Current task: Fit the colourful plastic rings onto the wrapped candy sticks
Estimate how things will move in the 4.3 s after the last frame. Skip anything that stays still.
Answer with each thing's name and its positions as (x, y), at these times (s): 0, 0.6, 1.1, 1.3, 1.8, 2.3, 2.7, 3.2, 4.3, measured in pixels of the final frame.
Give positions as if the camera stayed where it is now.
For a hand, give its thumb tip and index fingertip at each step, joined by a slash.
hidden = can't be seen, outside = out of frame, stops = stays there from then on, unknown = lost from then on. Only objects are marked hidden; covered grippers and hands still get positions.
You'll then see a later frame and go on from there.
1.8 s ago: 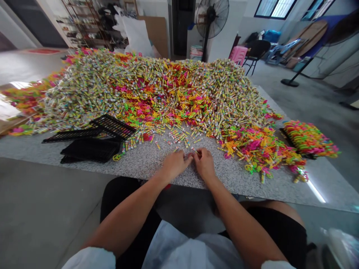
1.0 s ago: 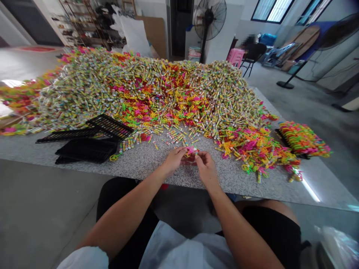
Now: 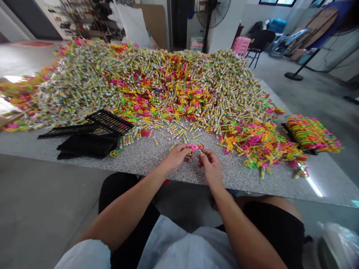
pink plastic ring toy: hidden hidden hidden hidden hidden hidden hidden (191, 119) (188, 148)
wrapped candy stick: hidden hidden hidden hidden hidden hidden (189, 137) (209, 153) (203, 152)
left hand: (194, 149)/(195, 149) (193, 148)/(193, 150) (197, 151)/(198, 153) (197, 151)/(198, 155) (200, 152)/(201, 157) (174, 128)/(176, 126) (179, 129)/(185, 126) (187, 121)/(191, 116) (188, 139)/(186, 144)
right hand: (203, 154)/(201, 151) (198, 157)/(197, 152) (202, 153)/(200, 151) (202, 153)/(200, 151) (203, 153)/(200, 152) (200, 139)/(199, 139) (188, 140)/(190, 140) (206, 158)/(207, 158) (204, 153)/(199, 150)

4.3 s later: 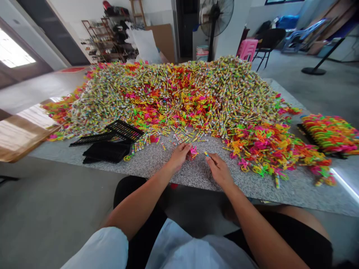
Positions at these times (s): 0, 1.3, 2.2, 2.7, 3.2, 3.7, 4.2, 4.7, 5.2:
pink plastic ring toy: (193, 152) (201, 155) (201, 156) (201, 157) (202, 156) (202, 157) hidden hidden hidden
wrapped candy stick: (208, 155) (210, 160) (210, 160) (208, 161) (209, 161) (208, 163) hidden hidden hidden
wrapped candy stick: hidden hidden hidden hidden hidden hidden hidden (201, 143) (214, 164)
left hand: (192, 144)/(192, 148) (201, 154)/(199, 155) (201, 154)/(199, 156) (201, 154)/(199, 157) (204, 157)/(203, 160) (205, 161)/(204, 162) (191, 135)/(192, 135) (197, 130)/(199, 126) (195, 135)/(192, 134)
right hand: (209, 157)/(204, 154) (208, 158)/(208, 157) (208, 160)/(207, 157) (206, 162)/(205, 158) (207, 161)/(204, 155) (206, 163)/(202, 157) (240, 134)/(237, 133) (204, 145)/(206, 145) (218, 167)/(216, 164)

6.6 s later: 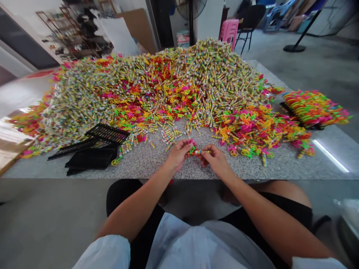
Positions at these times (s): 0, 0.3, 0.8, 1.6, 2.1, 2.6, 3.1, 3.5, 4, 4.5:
red, pink and green plastic ring toy: (191, 148) (194, 151) (194, 152) (196, 153) (191, 156) (192, 157) (195, 159) hidden hidden hidden
wrapped candy stick: hidden hidden hidden hidden hidden hidden hidden (204, 153) (201, 156) (211, 151)
left hand: (193, 144)/(192, 142) (195, 147)/(195, 145) (194, 147)/(195, 145) (196, 150)/(196, 152) unknown
right hand: (202, 151)/(204, 151) (200, 153)/(203, 153) (200, 154)/(203, 154) (200, 154)/(202, 153) (194, 160)/(196, 155) (195, 158)/(194, 155) (198, 161)/(196, 159) (233, 134)/(235, 126) (201, 157)/(201, 157) (211, 153)/(211, 151)

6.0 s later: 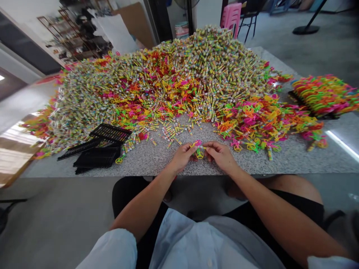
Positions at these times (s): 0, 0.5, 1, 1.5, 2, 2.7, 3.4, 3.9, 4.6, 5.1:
orange plastic ring toy: hidden hidden hidden hidden hidden hidden hidden (165, 124) (190, 141) (193, 149)
wrapped candy stick: hidden hidden hidden hidden hidden hidden (197, 141) (203, 146) stops
left hand: (198, 146)/(198, 150) (199, 147)/(196, 151) (200, 147)/(202, 150) (200, 146)/(203, 153) (199, 148)/(200, 155) (169, 117)/(165, 108) (161, 124)/(161, 122) (162, 127)/(165, 120) (193, 142)/(195, 141) (197, 150)/(196, 152)
right hand: (207, 148)/(203, 146) (205, 151)/(201, 147) (205, 148)/(201, 144) (204, 146)/(202, 143) (204, 149)/(200, 146) (208, 132)/(207, 130) (200, 145)/(201, 143) (206, 150)/(207, 148) (203, 149)/(203, 144) (203, 149)/(202, 145)

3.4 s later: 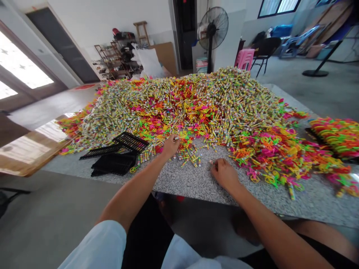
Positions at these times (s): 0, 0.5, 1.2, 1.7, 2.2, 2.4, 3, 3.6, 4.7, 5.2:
orange plastic ring toy: hidden (182, 140) (208, 162) (209, 170) (210, 169) (213, 171) (212, 169) stops
wrapped candy stick: (213, 162) (219, 169) (221, 169) (221, 171) (222, 171) (223, 171) (222, 170) (222, 170) (219, 172) (220, 173)
left hand: (179, 140)/(179, 138) (180, 142)/(182, 137) (212, 164)/(213, 162) (213, 172)/(212, 173) (213, 171)/(211, 170) (214, 173)/(213, 172) (213, 172)/(211, 165) (212, 169)/(210, 169) (212, 165)/(212, 168) (215, 170)/(214, 175)
right hand: (215, 167)/(216, 165) (221, 173)/(222, 171) (222, 172)/(221, 167) (221, 172)/(220, 167) (222, 170)/(220, 169) (223, 172)/(219, 168) (223, 171)/(219, 167) (222, 172)/(219, 168) (218, 174)/(214, 166) (219, 174)/(215, 168)

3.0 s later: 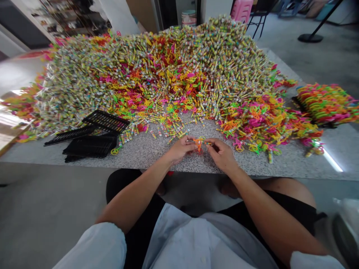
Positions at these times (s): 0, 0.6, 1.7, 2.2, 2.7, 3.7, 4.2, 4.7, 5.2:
green and yellow plastic ring toy: hidden hidden hidden hidden hidden hidden (168, 119) (192, 139) (194, 141)
wrapped candy stick: hidden hidden hidden hidden hidden (211, 138) (216, 141) (202, 145) (205, 144)
left hand: (199, 147)/(197, 140) (198, 144)/(196, 144) (197, 140)/(198, 143) (200, 144)/(200, 150) (176, 116)/(177, 116) (167, 119)/(165, 119) (173, 118)/(169, 115) (195, 141)/(194, 136) (197, 145)/(197, 141)
right hand: (209, 145)/(205, 141) (208, 146)/(205, 142) (204, 148)/(201, 141) (205, 149)/(201, 143) (241, 117)/(237, 116) (210, 143)/(211, 143) (212, 142)/(213, 141) (205, 150)/(202, 141) (207, 147)/(203, 143)

